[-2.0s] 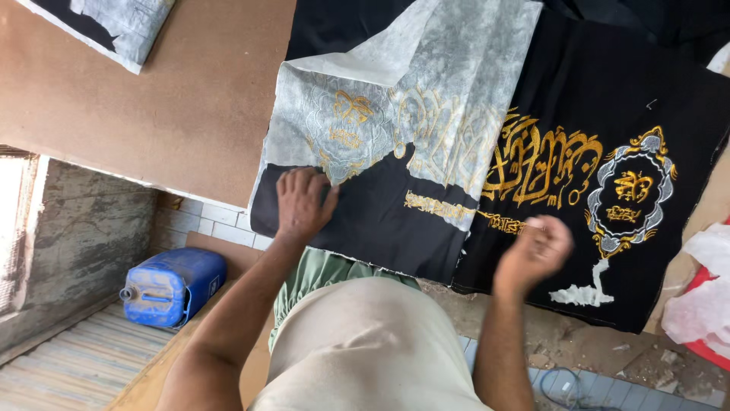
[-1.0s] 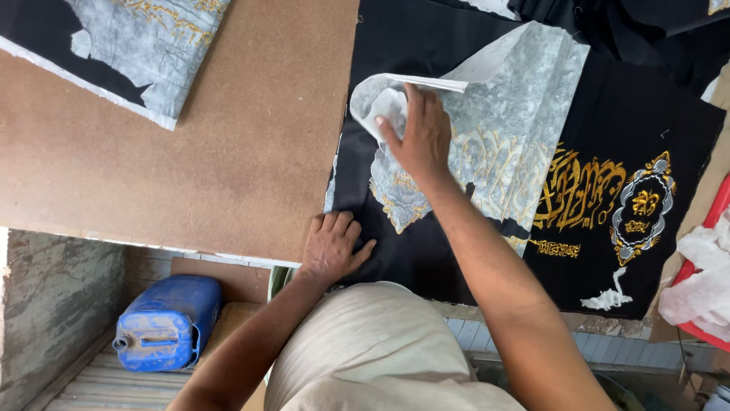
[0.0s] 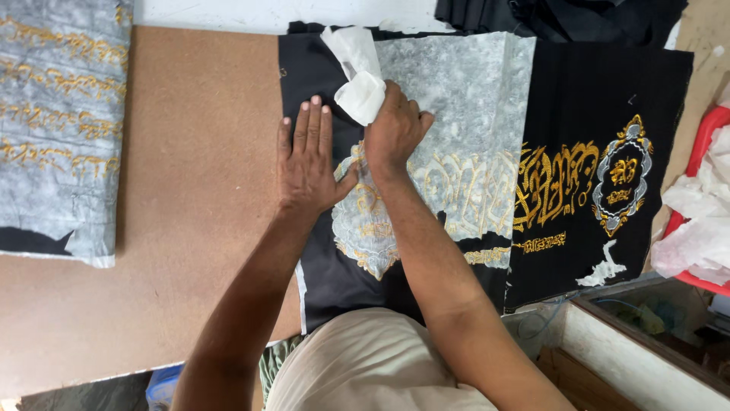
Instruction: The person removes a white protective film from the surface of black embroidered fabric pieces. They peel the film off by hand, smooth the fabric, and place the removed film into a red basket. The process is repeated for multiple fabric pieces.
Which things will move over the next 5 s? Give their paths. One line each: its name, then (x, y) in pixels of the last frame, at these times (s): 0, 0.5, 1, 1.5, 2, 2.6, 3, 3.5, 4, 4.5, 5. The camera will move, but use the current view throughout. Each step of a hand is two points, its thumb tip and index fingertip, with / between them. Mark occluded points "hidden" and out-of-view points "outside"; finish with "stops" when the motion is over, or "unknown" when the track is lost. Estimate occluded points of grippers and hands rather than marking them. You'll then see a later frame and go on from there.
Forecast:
black embroidered fabric piece: (376, 200) (397, 189) (398, 177) stops
large white film sheet: (456, 114) (506, 99) (479, 103) (531, 93) (546, 74) (555, 60) (566, 67) (618, 64) (600, 75) (723, 56) outside
left hand: (355, 164)/(321, 107) (366, 152)/(338, 113) (375, 113)/(352, 64) (384, 116)/(358, 68) (396, 118)/(369, 71) (398, 111)/(370, 63) (398, 109)/(367, 64) (394, 111)/(368, 63) (393, 111)/(367, 65) (397, 111)/(371, 64) (405, 121)/(370, 79)
right hand: (376, 99)/(389, 73) (472, 130)/(545, 120) (390, 146)/(401, 129) (538, 101)/(547, 102) (511, 97)/(560, 66) (540, 73)/(552, 34) (574, 52)/(587, 42) (563, 60)/(603, 30) (556, 55)/(564, 74) outside/(728, 77) (726, 224)/outside

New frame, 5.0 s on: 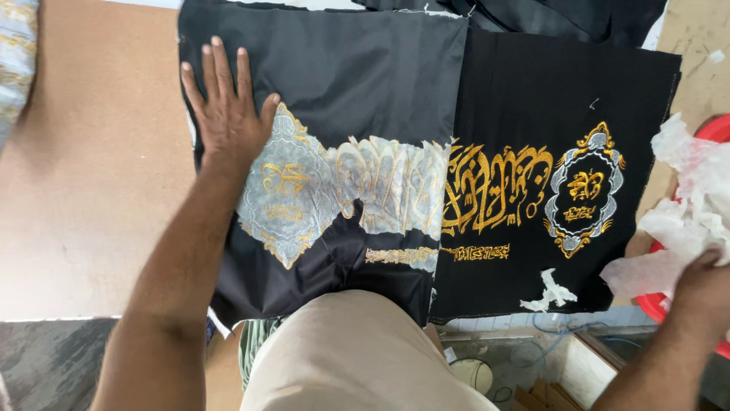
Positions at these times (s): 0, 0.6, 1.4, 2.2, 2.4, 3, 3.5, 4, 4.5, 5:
black embroidered fabric piece: (331, 160) (331, 160) (316, 170) (320, 151) (327, 149) (346, 154) (329, 166) (314, 176) (321, 175) (321, 188)
small white film scrap: hidden hidden hidden hidden hidden (545, 303) (545, 303) (545, 303) (545, 303) (579, 303)
left hand: (278, 95)/(238, 49) (266, 202)/(232, 162) (255, 215)/(227, 170) (327, 252)/(290, 214) (346, 250)/(303, 226) (380, 241)/(343, 209) (371, 246)/(322, 214) (362, 249)/(315, 218) stops
right hand: (669, 243)/(693, 245) (357, 263)/(386, 220) (434, 288)/(440, 292) (526, 319)/(616, 350) (594, 294)/(649, 287) outside outside outside outside (615, 305)/(613, 301)

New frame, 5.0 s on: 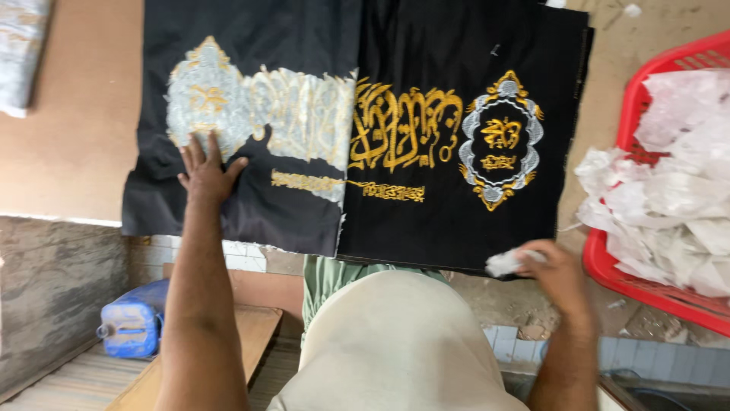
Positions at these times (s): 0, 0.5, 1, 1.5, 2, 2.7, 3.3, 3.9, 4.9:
black embroidered fabric piece: (462, 137) (462, 137) (462, 137) (462, 137) (462, 137) (462, 137) (462, 137) (462, 137) (249, 110)
left hand: (253, 157)/(211, 123) (240, 156)/(208, 131) (286, 210)/(278, 163) (287, 209)/(280, 164) (321, 180)/(326, 153) (324, 182)/(328, 153) (251, 170)/(236, 148) (101, 180)/(101, 181) (150, 202)/(134, 193)
right hand: (530, 255)/(529, 252) (452, 212)/(463, 204) (306, 192)/(306, 188) (316, 179)/(327, 173) (327, 249)/(328, 249) (318, 269)/(327, 270) (459, 336)/(475, 334) (323, 237)/(326, 231) (497, 221)/(509, 216)

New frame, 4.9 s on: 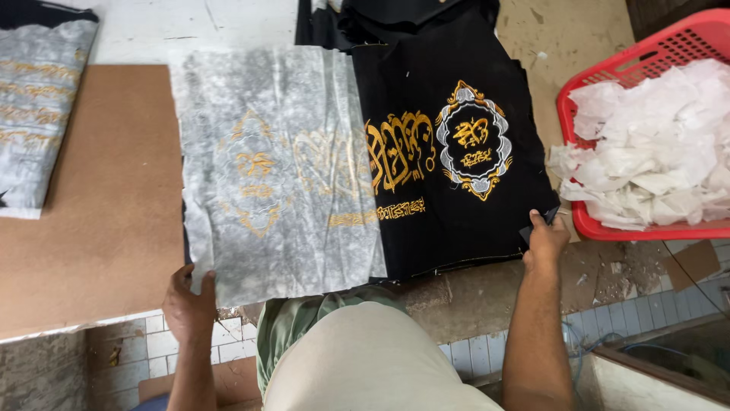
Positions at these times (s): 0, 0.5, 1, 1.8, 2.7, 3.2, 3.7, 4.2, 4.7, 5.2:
black embroidered fabric piece: (279, 171) (284, 172) (288, 174) (292, 182) (284, 189) stops
large white film sheet: (274, 171) (273, 174) (296, 172) (307, 175) (303, 173) (304, 167) (302, 148) (284, 157) stops
torn white film piece: hidden hidden hidden hidden hidden hidden (398, 209) (421, 251) (411, 252) (411, 252)
left hand: (214, 271)/(191, 267) (223, 263)/(211, 271) (193, 250)/(204, 248) (201, 262)/(226, 263) (255, 275)/(236, 244) (260, 262)/(234, 230) (264, 243)/(234, 207) (269, 247)/(243, 215) (278, 259)/(262, 223) (279, 258)/(264, 223)
right hand: (531, 208)/(536, 203) (552, 215)/(557, 213) (419, 229)/(427, 214) (241, 254)/(248, 252) (271, 257)/(275, 251) (284, 214)/(296, 194) (434, 218)/(436, 217) (440, 240)/(486, 236) (293, 299)/(314, 293) (278, 308)/(294, 296)

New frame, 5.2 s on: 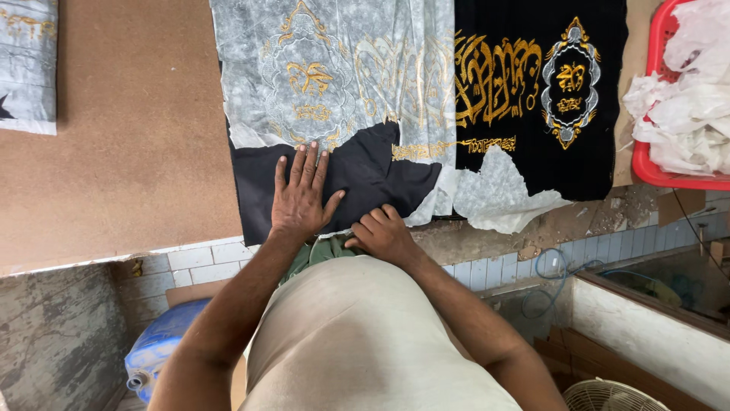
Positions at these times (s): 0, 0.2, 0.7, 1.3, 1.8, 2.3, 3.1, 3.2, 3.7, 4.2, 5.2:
torn white film piece: (496, 194) (496, 194) (496, 194) (496, 194) (502, 187) (508, 183) (521, 229) (539, 229) outside (722, 102) hidden
left hand: (342, 191)/(324, 150) (342, 192)/(323, 152) (342, 192)/(323, 151) (353, 192)/(339, 154) (360, 195)/(347, 154) (408, 183)/(404, 140) (462, 146)/(460, 114) (461, 147)/(458, 116) (473, 177)/(460, 147) (442, 209)/(428, 184) (298, 186)/(273, 168)
right hand: (347, 244)/(361, 232) (359, 232)/(371, 231) (357, 235)/(360, 230) (379, 239)/(379, 217) (482, 216)/(497, 214) (473, 183)/(483, 192) (468, 247)/(473, 246) (493, 250)/(499, 250) outside (506, 155)/(518, 135) (376, 150)/(395, 110)

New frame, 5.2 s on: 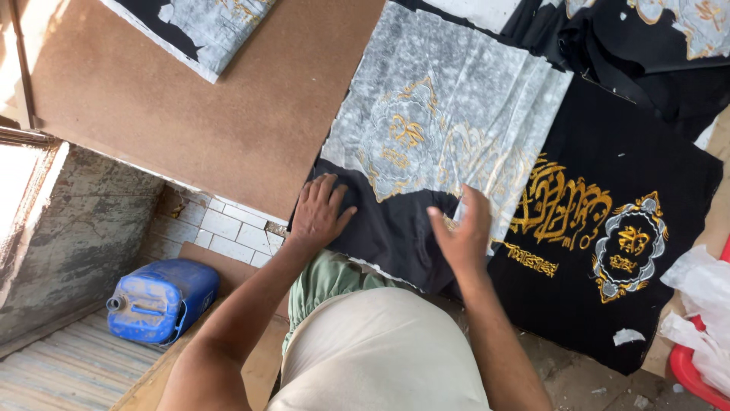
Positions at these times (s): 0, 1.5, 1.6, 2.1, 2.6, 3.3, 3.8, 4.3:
large white film sheet: (445, 120) (452, 95) (455, 97) (467, 86) (486, 79) (514, 67) (523, 64) (563, 71)
left hand: (356, 208)/(345, 185) (357, 189)/(344, 160) (356, 190)/(344, 161) (361, 180)/(351, 150) (385, 107)/(375, 70) (397, 124)/(385, 58) (400, 124)/(384, 57) (420, 117)/(404, 55)
right hand: (434, 211)/(465, 188) (379, 124)/(388, 134) (412, 102)/(419, 117) (411, 61)/(420, 52) (429, 56)/(445, 44) (384, 101)/(402, 60) (463, 57)/(469, 57) (508, 88)/(520, 91)

